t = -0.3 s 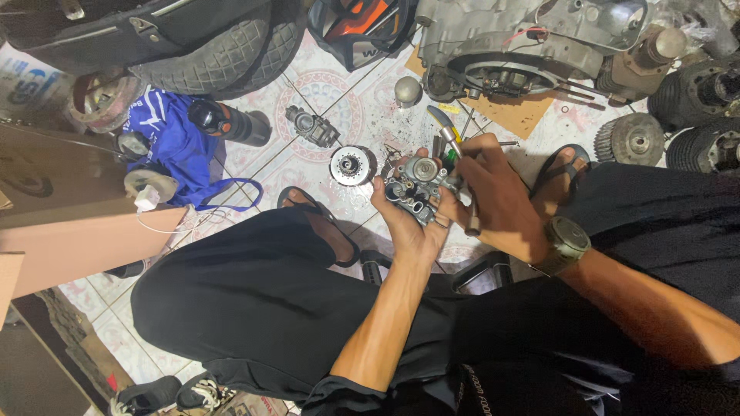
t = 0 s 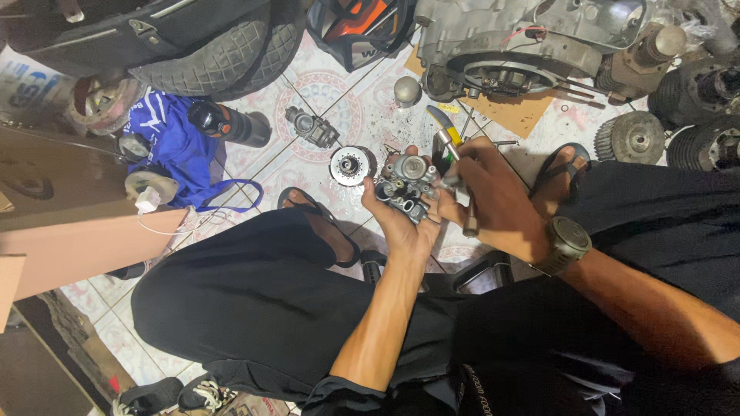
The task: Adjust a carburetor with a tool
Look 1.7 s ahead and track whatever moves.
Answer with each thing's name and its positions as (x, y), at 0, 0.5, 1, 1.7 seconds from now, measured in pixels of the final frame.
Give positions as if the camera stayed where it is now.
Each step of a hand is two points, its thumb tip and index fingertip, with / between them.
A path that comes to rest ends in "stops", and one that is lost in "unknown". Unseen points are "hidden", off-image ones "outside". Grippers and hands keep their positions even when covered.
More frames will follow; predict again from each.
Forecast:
gray metal carburetor: (407, 187) (404, 184) (396, 184) (391, 180)
metal socket wrench: (466, 201) (474, 194) (486, 176) (516, 137)
right hand: (437, 195)/(449, 176) (433, 186)/(435, 173) (446, 184)/(442, 166) (487, 138)/(496, 131)

